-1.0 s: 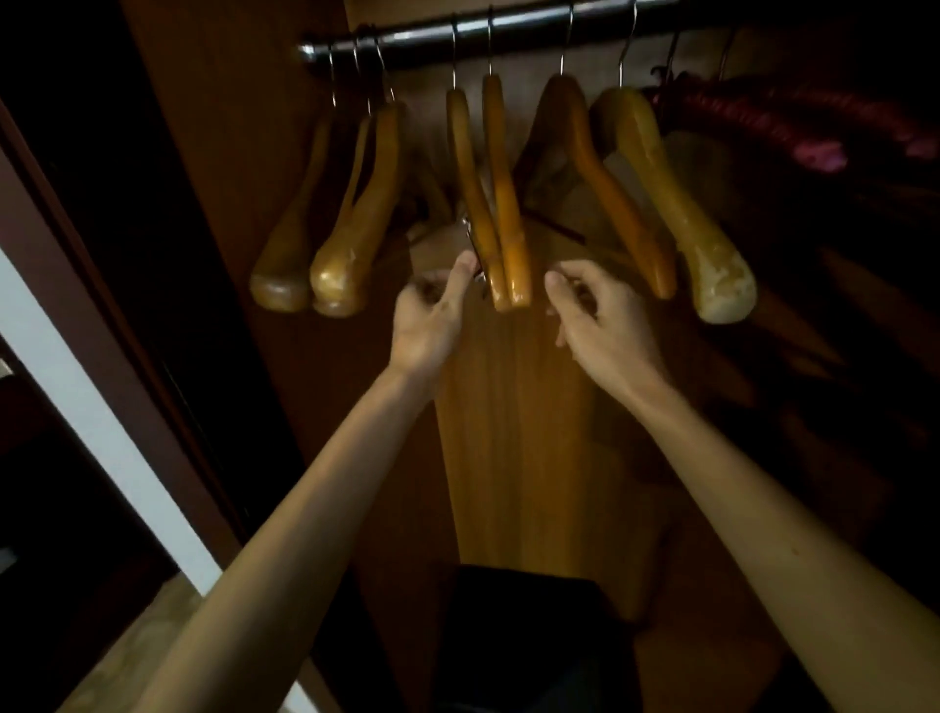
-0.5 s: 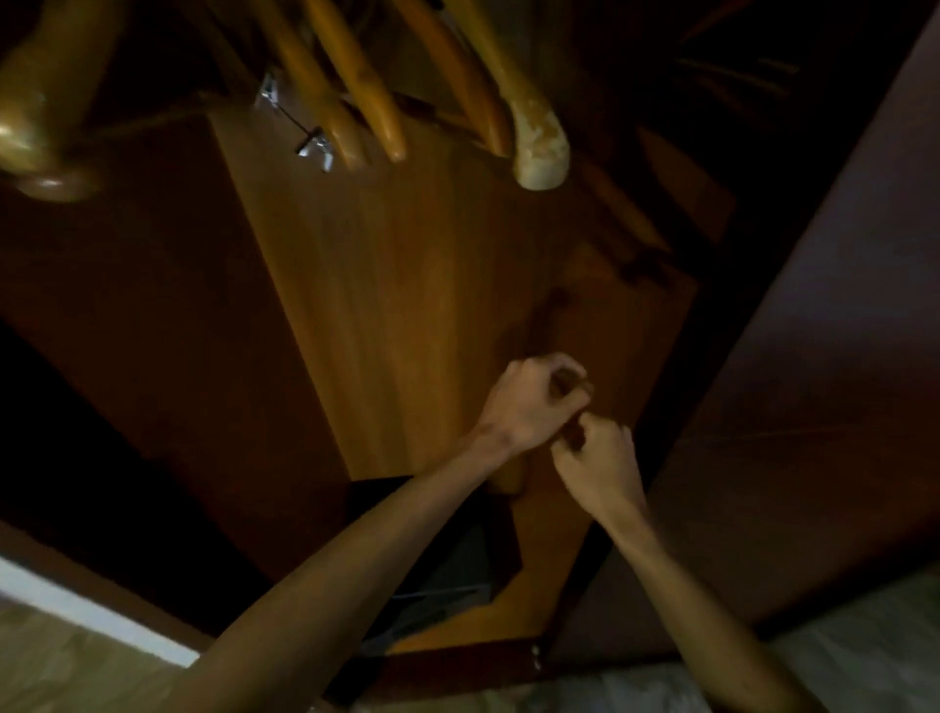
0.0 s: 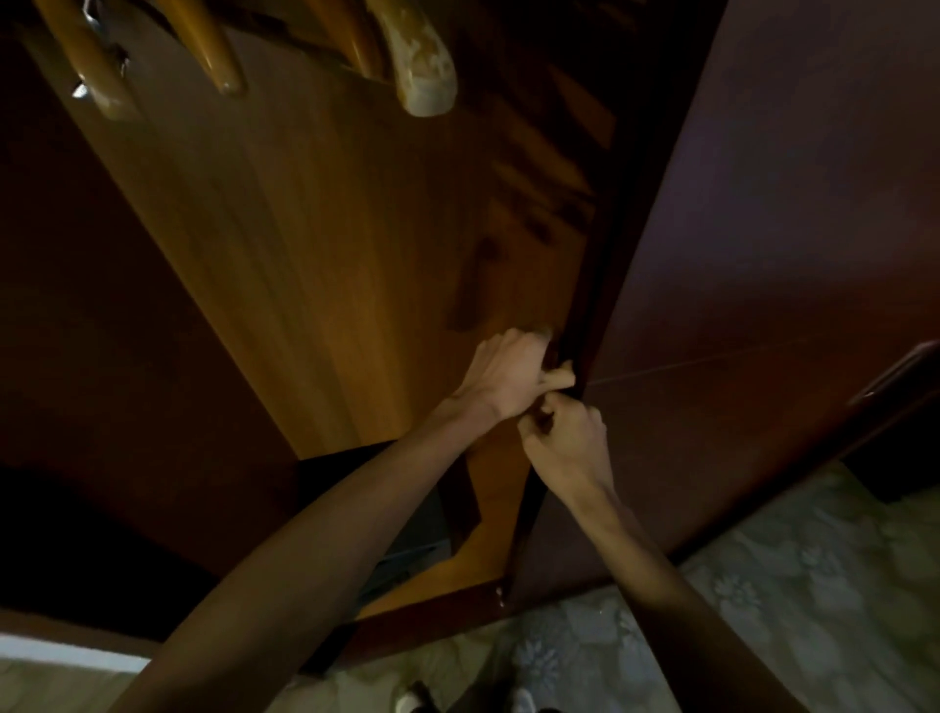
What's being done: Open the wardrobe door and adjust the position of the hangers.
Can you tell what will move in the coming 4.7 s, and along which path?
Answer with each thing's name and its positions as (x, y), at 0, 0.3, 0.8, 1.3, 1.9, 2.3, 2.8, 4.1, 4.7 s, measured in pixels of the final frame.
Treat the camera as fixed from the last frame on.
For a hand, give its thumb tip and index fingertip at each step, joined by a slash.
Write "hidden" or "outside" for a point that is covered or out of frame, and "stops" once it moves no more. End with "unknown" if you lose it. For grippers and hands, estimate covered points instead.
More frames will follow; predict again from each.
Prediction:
dark red-brown sliding wardrobe door: (590, 301) (588, 287) (557, 280) (517, 289) (466, 310) (371, 331) (271, 385) (198, 422) (231, 408)
left hand: (567, 363)/(543, 355) (563, 362)/(541, 349) (521, 370)/(499, 361) (461, 384)/(446, 382) (386, 410)/(354, 412) (278, 434)/(241, 453) (132, 467)/(118, 489) (61, 485)/(39, 517) (52, 494)/(36, 528)
right hand: (529, 419)/(529, 426) (521, 423)/(523, 425) (514, 426)/(509, 416) (501, 441)/(504, 455) (416, 472)/(434, 476) (318, 496)/(341, 501) (198, 533)/(224, 532) (84, 549)/(103, 544) (133, 554)/(153, 528)

